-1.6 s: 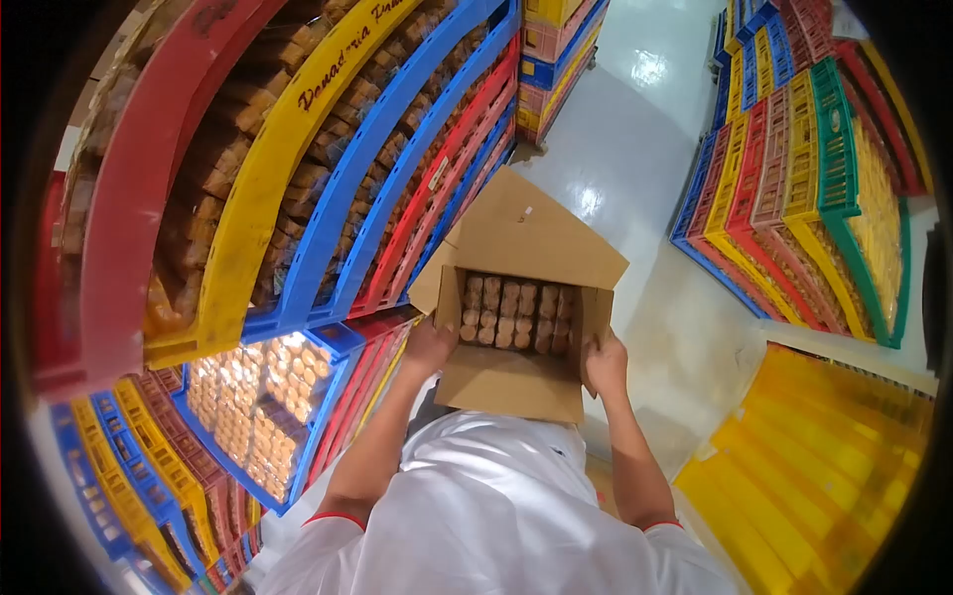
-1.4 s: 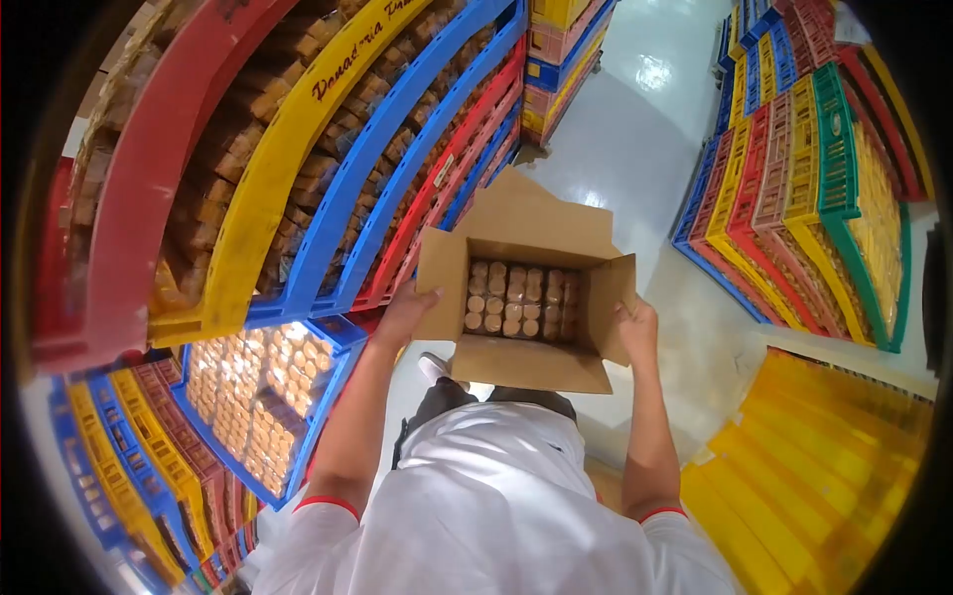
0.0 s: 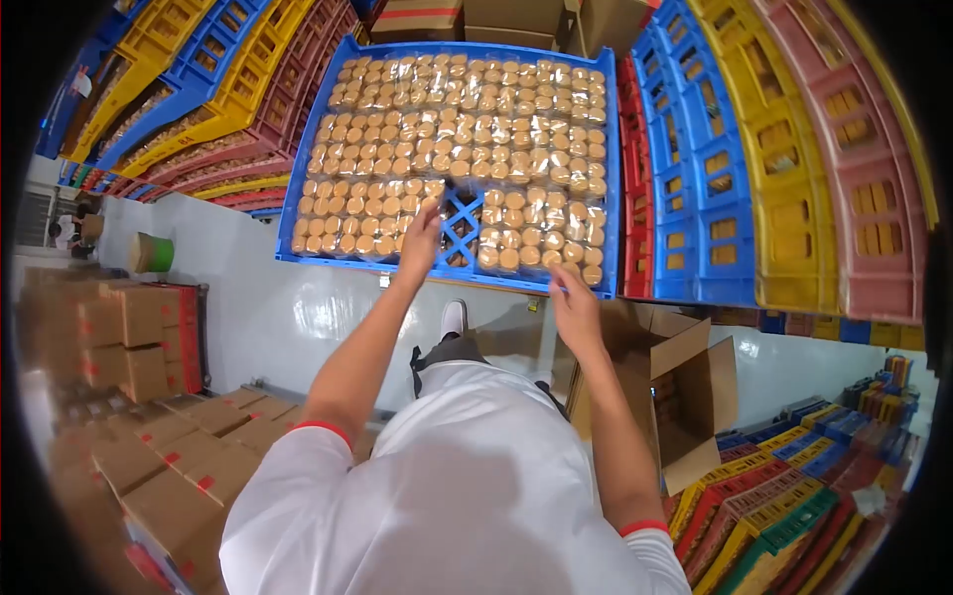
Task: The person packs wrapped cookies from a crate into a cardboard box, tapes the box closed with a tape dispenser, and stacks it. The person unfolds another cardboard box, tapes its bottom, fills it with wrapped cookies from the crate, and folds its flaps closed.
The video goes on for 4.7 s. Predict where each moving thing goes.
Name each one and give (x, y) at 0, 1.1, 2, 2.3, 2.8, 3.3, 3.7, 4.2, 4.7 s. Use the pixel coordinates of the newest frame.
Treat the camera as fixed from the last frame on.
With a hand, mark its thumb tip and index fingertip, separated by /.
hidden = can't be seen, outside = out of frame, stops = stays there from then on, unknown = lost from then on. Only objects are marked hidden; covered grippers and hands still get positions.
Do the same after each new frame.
bunch of wrapped cookie packs: (541, 232) (512, 231) (531, 227) (520, 232) (520, 225) (512, 227) stops
left hand: (441, 222)/(443, 206) (442, 230)/(453, 225) (505, 206)/(521, 217) (507, 229)/(504, 221) (533, 262)/(523, 235) (477, 243)/(479, 217) (485, 243)/(486, 215) (529, 196)/(550, 215) (497, 244)/(492, 210)
right hand: (555, 286)/(555, 266) (499, 237)/(527, 206) (555, 215)/(543, 211) (533, 229)/(537, 228) (531, 227)/(552, 223) (568, 211)/(571, 206) (549, 238)/(575, 213) (584, 220)/(572, 211) (563, 238)/(563, 233)

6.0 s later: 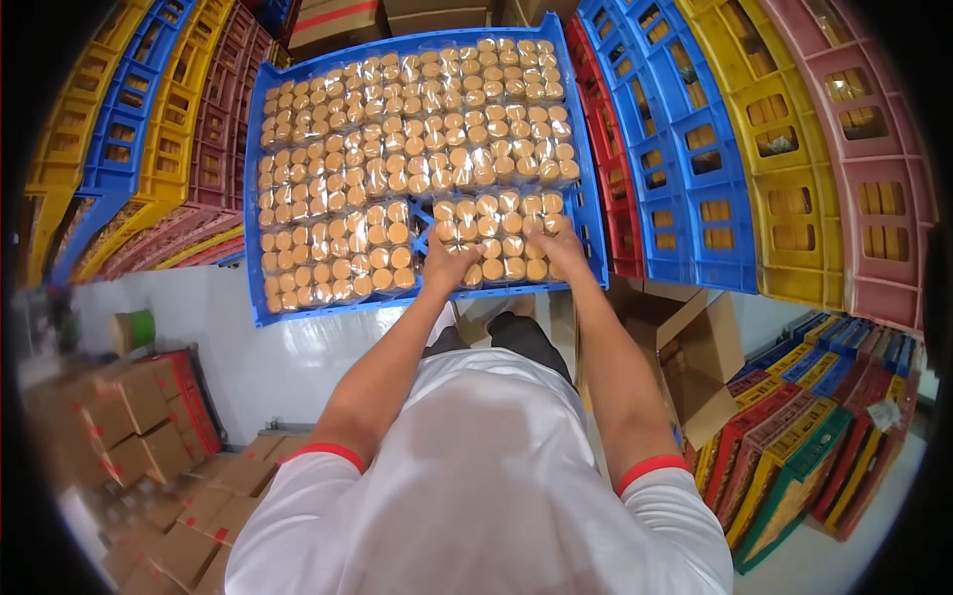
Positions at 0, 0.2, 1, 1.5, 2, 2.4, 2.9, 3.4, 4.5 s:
bunch of wrapped cookie packs: (500, 235) (497, 234) (738, 397) (680, 368) (689, 373) (675, 368) stops
bunch of wrapped cookie packs: (353, 253) (353, 253) (353, 253) (353, 253) (353, 253) (353, 253) (342, 251) (355, 251) (485, 247)
left hand: (478, 249)/(434, 221) (477, 258)/(430, 224) (737, 391)/(750, 348) (688, 357)/(684, 330) (685, 367)/(688, 347) (526, 341)/(524, 319) (384, 359)/(380, 342) (350, 326)/(352, 312) (401, 250)/(389, 221)
right hand: (528, 230)/(560, 216) (528, 244)/(564, 220) (744, 427)/(752, 425) (701, 390)/(707, 387) (709, 386)/(712, 377) (685, 341)/(686, 324) (368, 291)/(364, 241) (401, 261)/(402, 207) (471, 247)/(499, 214)

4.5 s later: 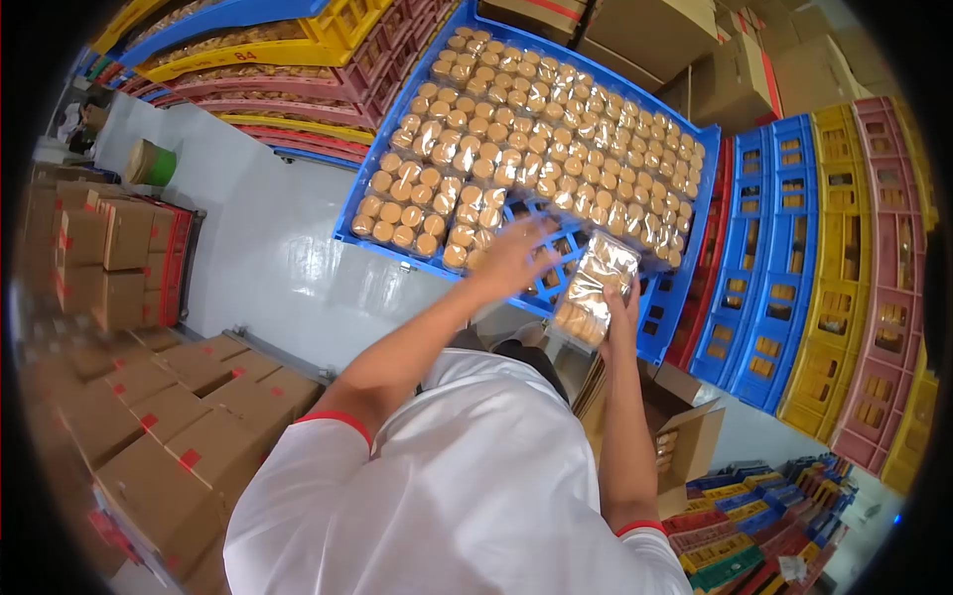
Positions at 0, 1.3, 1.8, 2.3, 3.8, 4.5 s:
bunch of wrapped cookie packs: (599, 287) (580, 270) (590, 275) (590, 275) (565, 270) (710, 440)
left hand: (549, 255)/(543, 221) (563, 258)/(555, 229) (472, 215)/(458, 192) (470, 193)/(455, 197) (558, 277)/(534, 229) (694, 448)/(737, 405)
right hand: (607, 286)/(628, 269) (559, 271)/(609, 242) (571, 289)/(589, 271) (561, 279)/(574, 260) (601, 283)/(622, 276) (707, 496)/(717, 494)

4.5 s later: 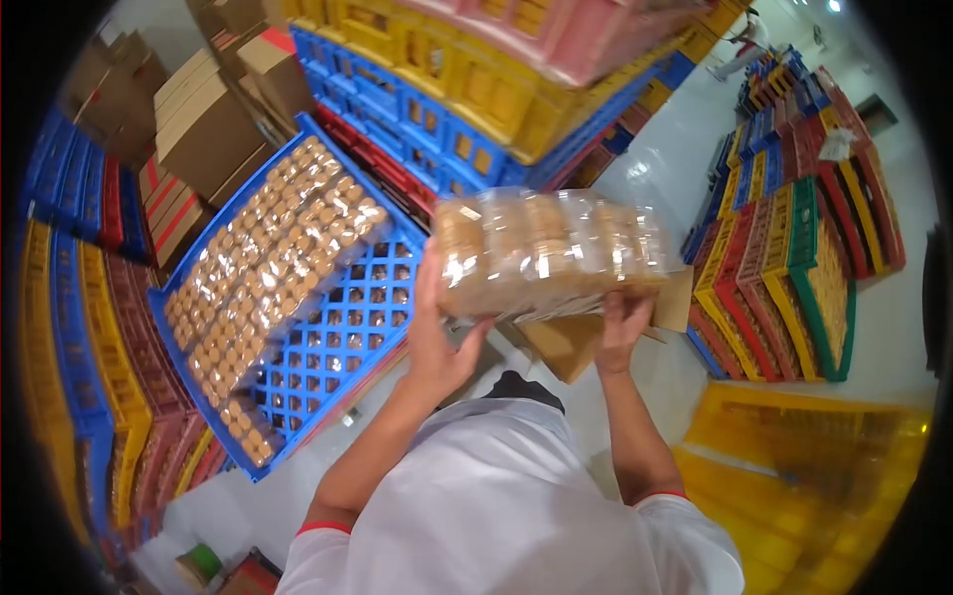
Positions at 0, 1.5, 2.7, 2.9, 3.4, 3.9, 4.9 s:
cardboard box: (596, 320) (620, 259) (616, 263) (618, 264) (610, 277) stops
bunch of wrapped cookie packs: (548, 256) (600, 269) (600, 269) (600, 269) (600, 269) (600, 269) hidden
left hand: (486, 314)/(430, 254) (604, 284)/(579, 255) (630, 291)/(634, 265) (634, 282)/(631, 252) (628, 288)/(629, 259) (640, 295)/(640, 266) (609, 263)/(582, 235)
right hand: (604, 294)/(621, 271) (665, 273)/(669, 260) (661, 249)/(659, 250) (662, 248)/(655, 243) (658, 266)/(647, 257) (654, 264)/(647, 255) (743, 64)/(730, 45)

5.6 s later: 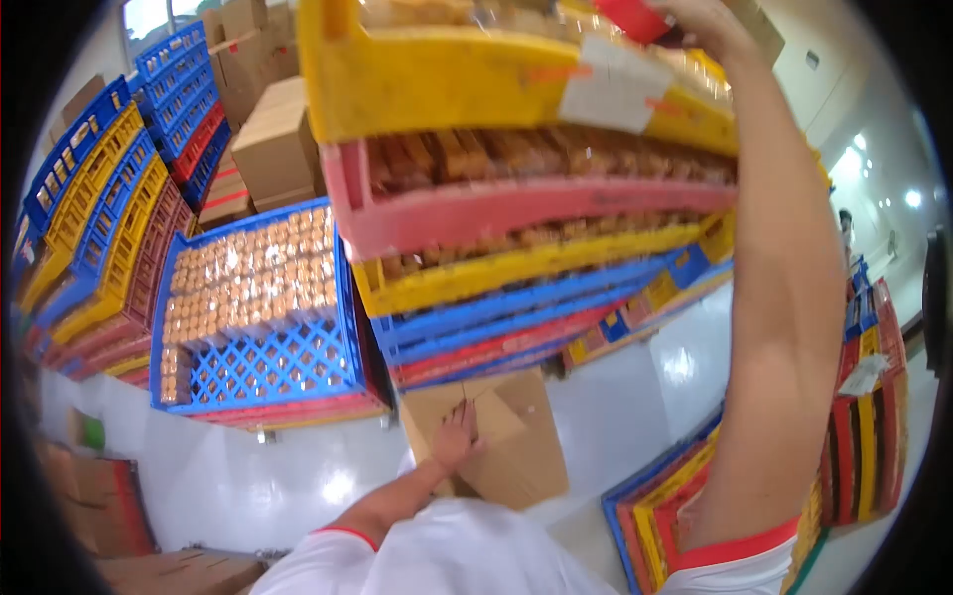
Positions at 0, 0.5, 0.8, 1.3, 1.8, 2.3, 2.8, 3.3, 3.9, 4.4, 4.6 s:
cardboard box: (484, 443) (494, 445) (502, 450) (489, 446) (497, 440) (478, 447) (477, 452) (495, 453) (504, 452) (509, 460) (507, 460)
blue tape dispenser with red tape: (643, 18) (744, 396) (587, 423) (506, 464) (522, 483) (478, 433) (477, 425) (541, 498) (568, 521) (560, 503) (553, 495)
left hand: (489, 439)/(468, 402) (493, 438)/(468, 394) (494, 439)/(473, 402) (488, 434)/(469, 396) (507, 443)/(517, 457) (458, 399)/(459, 401) (454, 400)/(452, 399) (471, 411)/(464, 407) (534, 505)/(552, 481) (532, 512)/(549, 488) (519, 506)/(537, 477)
right hand: (636, 13)/(635, 16) (714, 388)/(719, 374) (584, 422)/(593, 419) (514, 481)/(519, 448) (524, 500)/(532, 469) (490, 457)/(491, 424) (478, 444)/(480, 410) (545, 512)/(540, 478) (580, 536)/(578, 506) (569, 502)/(575, 499) (566, 497)/(559, 497)

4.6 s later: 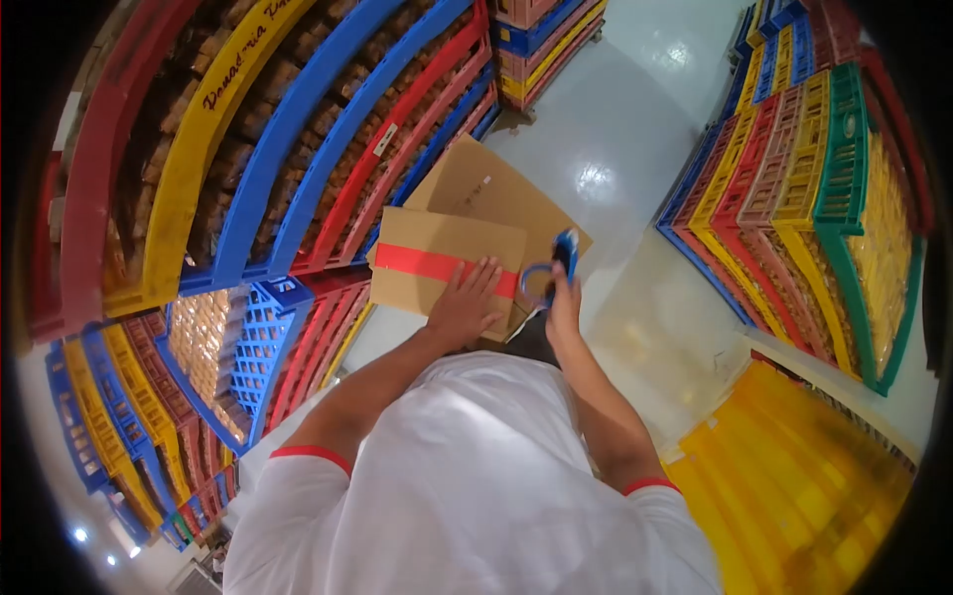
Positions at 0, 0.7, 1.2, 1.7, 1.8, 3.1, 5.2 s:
cardboard box: (447, 272) (437, 274) (432, 277) (420, 276) (425, 277) (470, 505) (523, 498)
blue tape dispenser with red tape: (552, 271) (513, 45) hidden hidden hidden hidden hidden
left hand: (499, 315)/(497, 269) (415, 272)/(371, 235) (399, 280)/(380, 257) (380, 254)/(373, 245) (380, 250)/(376, 247) (488, 532)/(496, 526) unknown
right hand: (555, 272)/(552, 273) (520, 54)/(515, 39) unknown

